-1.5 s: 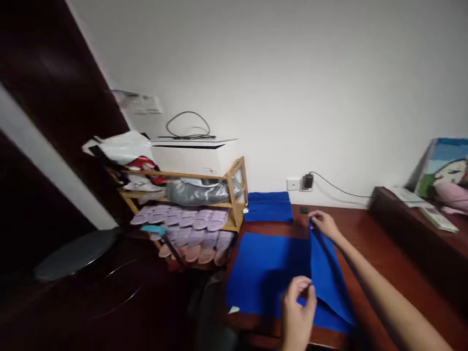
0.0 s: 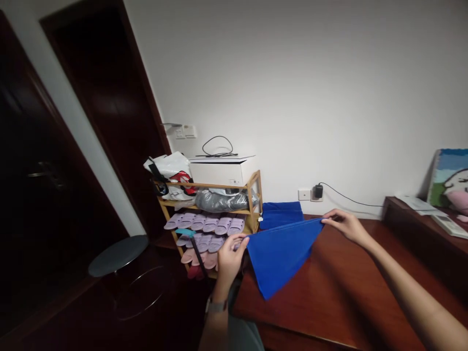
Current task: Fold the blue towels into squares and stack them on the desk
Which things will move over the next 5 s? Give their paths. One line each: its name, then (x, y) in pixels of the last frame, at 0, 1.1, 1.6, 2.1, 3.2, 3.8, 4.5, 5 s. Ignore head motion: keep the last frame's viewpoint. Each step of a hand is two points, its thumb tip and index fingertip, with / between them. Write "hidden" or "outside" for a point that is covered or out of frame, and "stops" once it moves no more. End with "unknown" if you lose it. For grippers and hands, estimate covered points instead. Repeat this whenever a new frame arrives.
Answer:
blue towel: (282, 253) (326, 277) (321, 284) (325, 288) (322, 293) (323, 291) (317, 289) (319, 287)
left hand: (247, 238)/(244, 237) (296, 225)/(296, 225) (310, 280)/(307, 265) (317, 274)/(316, 261) (305, 269)/(301, 256) (304, 252)/(298, 242) stops
right hand: (324, 220)/(324, 220) (351, 231)/(347, 228) (328, 277)/(330, 263) (339, 293)/(347, 280) (340, 263)/(345, 255) (341, 261)/(344, 253) (335, 258)/(339, 250) (337, 259)/(340, 250)

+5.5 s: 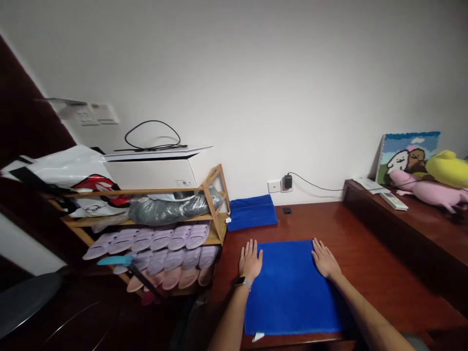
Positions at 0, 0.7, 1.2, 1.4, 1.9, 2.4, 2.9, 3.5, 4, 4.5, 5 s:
left hand: (261, 252)/(256, 240) (293, 258)/(287, 246) (260, 256)/(255, 246) (261, 257)/(259, 245) (299, 272)/(294, 258) (261, 277)/(257, 262) (320, 286)/(314, 267) (262, 297)/(257, 277) (323, 305)/(317, 282) (257, 308)/(254, 285) (301, 283)/(297, 264)
right hand: (313, 251)/(313, 241) (313, 254)/(313, 243) (315, 258)/(315, 247) (317, 263)/(316, 251) (317, 262)/(316, 250) (320, 276)/(320, 262) (321, 283)/(320, 266) (324, 296)/(324, 276) (326, 304)/(325, 283) (321, 285)/(321, 269) (318, 276)/(318, 262)

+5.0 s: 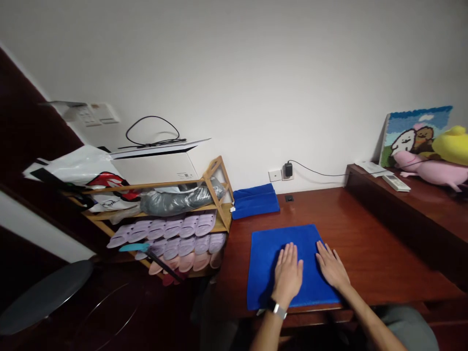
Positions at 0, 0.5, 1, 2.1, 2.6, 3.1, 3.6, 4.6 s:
blue towel: (292, 265) (292, 264) (292, 265) (290, 267) (292, 266) (287, 265) (286, 266) (311, 243)
left hand: (300, 262)/(297, 245) (268, 254)/(262, 242) (267, 254)/(263, 242) (261, 246)/(258, 236) (304, 235)/(301, 226) (255, 237)/(254, 228) (241, 239)/(241, 232) (241, 239)/(241, 232)
right hand: (317, 256)/(318, 244) (317, 257)/(318, 245) (311, 243)/(312, 232) (308, 235)/(311, 225) (309, 236)/(310, 226) (309, 235)/(310, 226) (308, 236)/(309, 226) (321, 236)/(318, 224)

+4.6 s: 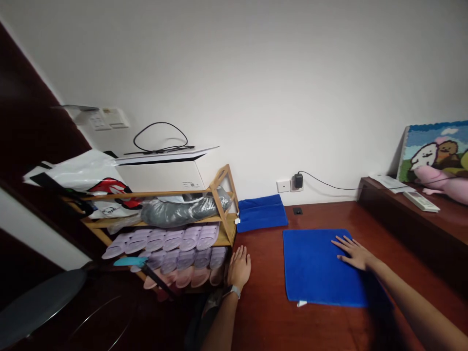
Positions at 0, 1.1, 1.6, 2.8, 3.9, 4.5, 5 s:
blue towel: (327, 266) (346, 223) (344, 218) (347, 223) stops
blue towel: (262, 212) (262, 212) (262, 212) (292, 291) (310, 289) (319, 300) (332, 308)
left hand: (247, 255)/(246, 247) (247, 255)/(246, 247) (249, 256)/(247, 247) (253, 261)/(259, 259) (288, 301)/(290, 297) (302, 327)/(305, 304) (335, 345)/(327, 322)
right hand: (337, 257)/(332, 241) (335, 235)/(335, 223) (334, 227)/(334, 218) (298, 335)/(295, 318) (302, 339)/(303, 304) (315, 347)/(311, 306) (331, 322)/(328, 301)

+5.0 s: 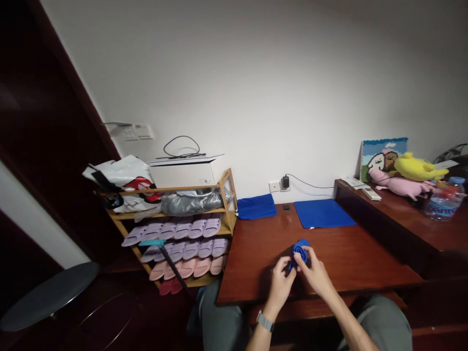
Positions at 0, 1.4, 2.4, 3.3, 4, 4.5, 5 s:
blue towel: (299, 253) (291, 272) (295, 251) (292, 202) (295, 260) (297, 261) (299, 268)
left hand: (297, 266)/(295, 259) (295, 255)/(290, 251) (219, 220)/(220, 222) (227, 195)/(225, 201) (224, 295)/(232, 286) (221, 298)/(229, 291) (245, 250)/(245, 241)
right hand: (296, 256)/(297, 250) (292, 252)/(286, 243) (377, 200)/(376, 200) (364, 182)/(362, 183) (368, 267)/(362, 266) (374, 276)/(372, 277) (316, 241)/(314, 234)

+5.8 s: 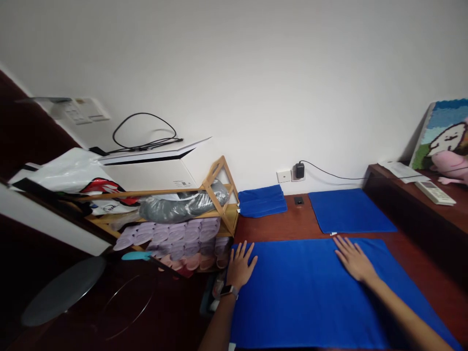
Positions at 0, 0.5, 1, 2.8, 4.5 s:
blue towel: (322, 291) (326, 290) (325, 291) (317, 290) (315, 284)
left hand: (255, 257)/(254, 243) (255, 256)/(254, 243) (255, 256)/(253, 242) (250, 287)/(251, 270) (454, 343)/(463, 332)
right hand: (336, 252)/(332, 238) (364, 247)/(362, 235) (311, 253)/(309, 240) (401, 288)/(396, 263) (384, 239)/(373, 236)

